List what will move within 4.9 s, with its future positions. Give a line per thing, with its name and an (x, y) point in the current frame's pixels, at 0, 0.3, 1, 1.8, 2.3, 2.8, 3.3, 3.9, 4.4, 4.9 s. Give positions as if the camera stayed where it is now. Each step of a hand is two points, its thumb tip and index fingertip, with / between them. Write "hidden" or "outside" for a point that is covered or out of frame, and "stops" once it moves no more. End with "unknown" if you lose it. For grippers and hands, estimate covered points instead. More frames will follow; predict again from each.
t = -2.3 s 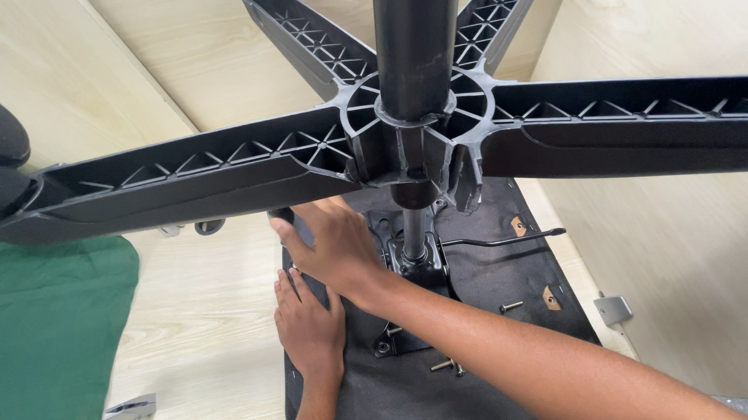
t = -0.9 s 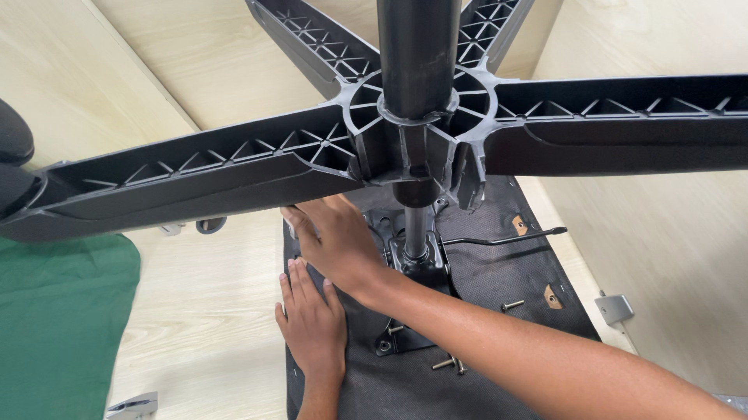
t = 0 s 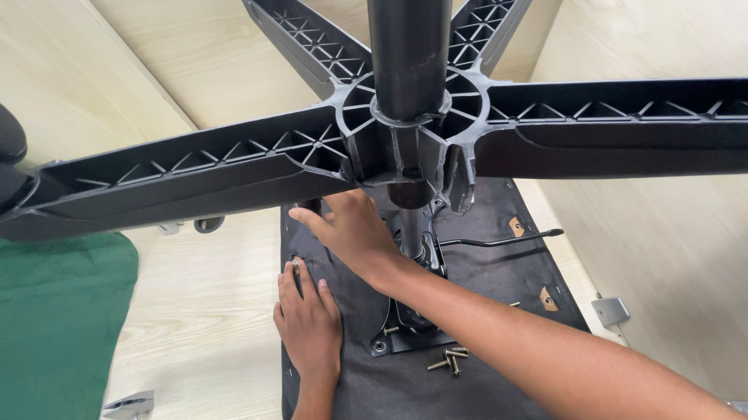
black-handled screwdriver: (309, 211) (293, 226) (288, 226) (273, 223) (280, 225) (275, 222) (284, 224) (272, 224) (278, 220) (282, 223)
left hand: (320, 282)/(298, 263) (319, 283)/(298, 262) (320, 282)/(297, 264) (322, 282)/(298, 264) (321, 282)/(301, 265) (322, 281)/(305, 265) (321, 281)/(306, 266) stops
right hand: (297, 212)/(310, 216) (285, 215)/(304, 228) (276, 220)/(286, 212) (261, 232)/(268, 223) (261, 212)/(274, 228) (253, 223)/(276, 226) (260, 215)/(271, 218) (254, 238)/(265, 215) (264, 223)/(283, 215) (264, 213)/(270, 210)

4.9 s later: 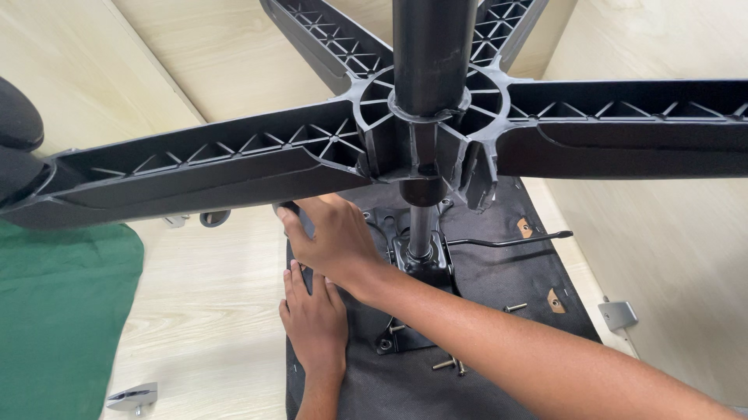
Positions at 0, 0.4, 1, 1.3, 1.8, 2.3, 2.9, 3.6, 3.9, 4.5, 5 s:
black-handled screwdriver: (293, 219) (286, 227) (279, 222) (280, 223) (278, 220) (280, 220) stops
right hand: (276, 209)/(281, 206) (275, 208)/(287, 228) (263, 225)/(266, 215) (264, 216)/(266, 213) (258, 233)/(270, 212) (261, 226)/(266, 209) (260, 218)/(268, 212) (259, 216)/(264, 212) (260, 215)/(267, 214) (259, 221)/(276, 216) (262, 216)/(283, 227)

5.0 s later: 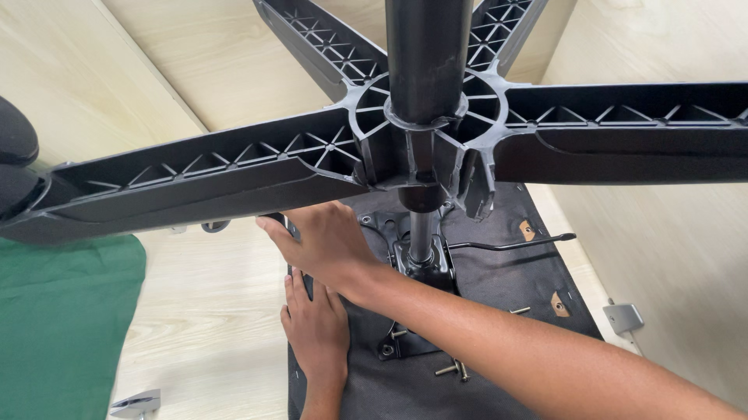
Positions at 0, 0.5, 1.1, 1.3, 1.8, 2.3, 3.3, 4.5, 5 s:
right hand: (261, 225)/(282, 235) (262, 220)/(283, 233) (263, 220)/(274, 221) (258, 229)/(277, 229) (252, 222)/(277, 227) (274, 218)/(283, 228) (259, 219)/(276, 215) stops

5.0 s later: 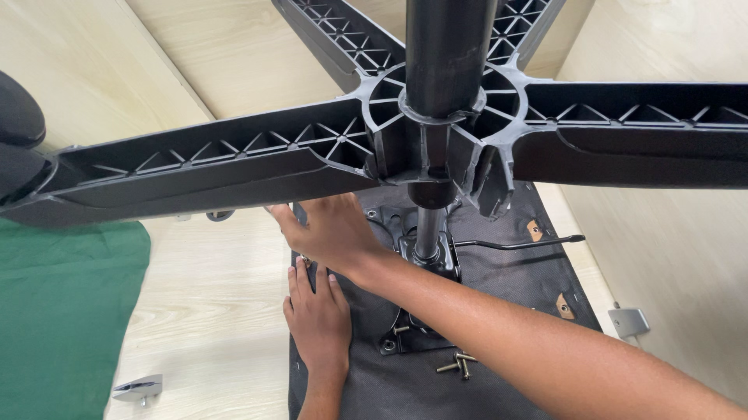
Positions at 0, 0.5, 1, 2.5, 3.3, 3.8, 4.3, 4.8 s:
black-handled screwdriver: (298, 216) (297, 217) (298, 214) (303, 212) (313, 210) (330, 217) (340, 208) (328, 208)
left hand: (331, 279)/(318, 262) (331, 278)/(318, 263) (331, 279)/(318, 262) (331, 277)/(318, 258) (330, 276)/(309, 256) stops
right hand: (267, 209)/(278, 203) (265, 211)/(283, 204) (262, 210)/(285, 199) (292, 202)/(296, 200) (288, 204)/(292, 198) (332, 187)/(335, 202) (322, 202)/(328, 212) (312, 214)/(323, 214)

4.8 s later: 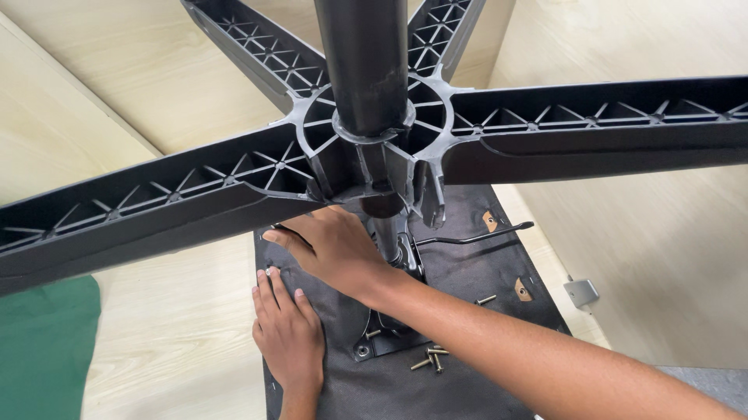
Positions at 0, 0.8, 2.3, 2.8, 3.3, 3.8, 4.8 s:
left hand: (297, 292)/(271, 273) (273, 275)/(266, 272) (269, 274)/(260, 288) (277, 270)/(264, 280) (277, 262)/(256, 289) (274, 275)/(262, 276) (271, 272)/(258, 289)
right hand: (267, 238)/(280, 235) (283, 233)/(300, 235) (283, 236)/(293, 223) (286, 236)/(296, 225) (284, 237)/(292, 221) stops

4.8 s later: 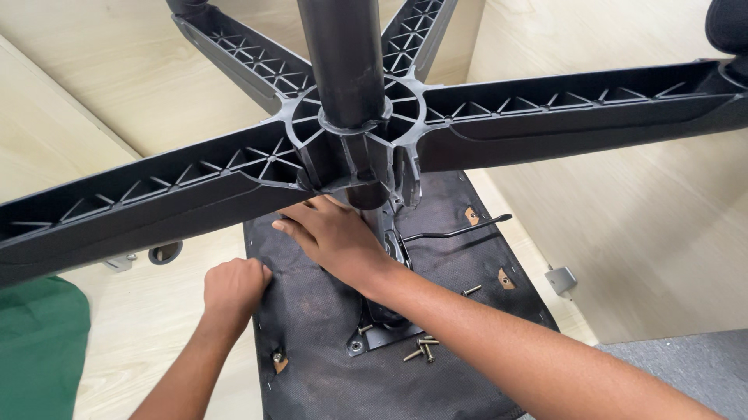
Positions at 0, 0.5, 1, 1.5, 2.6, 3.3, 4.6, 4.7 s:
black-handled screwdriver: hidden hidden hidden hidden hidden hidden (277, 241) (267, 271)
metal bolt: hidden hidden hidden hidden (260, 279) hidden (386, 354) hidden
left hand: (264, 270)/(252, 288) (271, 273)/(258, 279) (274, 262)/(253, 293) (259, 277)/(254, 292) (258, 260)/(254, 294) (348, 306)/(339, 310) (291, 352)/(272, 336) (288, 354)/(267, 343)
right hand: (277, 229)/(282, 214) (277, 226)/(283, 212) (277, 228)/(281, 215) (277, 227)/(285, 215) (276, 229)/(282, 215) (275, 226)/(282, 215) (259, 261)/(258, 217) (248, 287)/(249, 242)

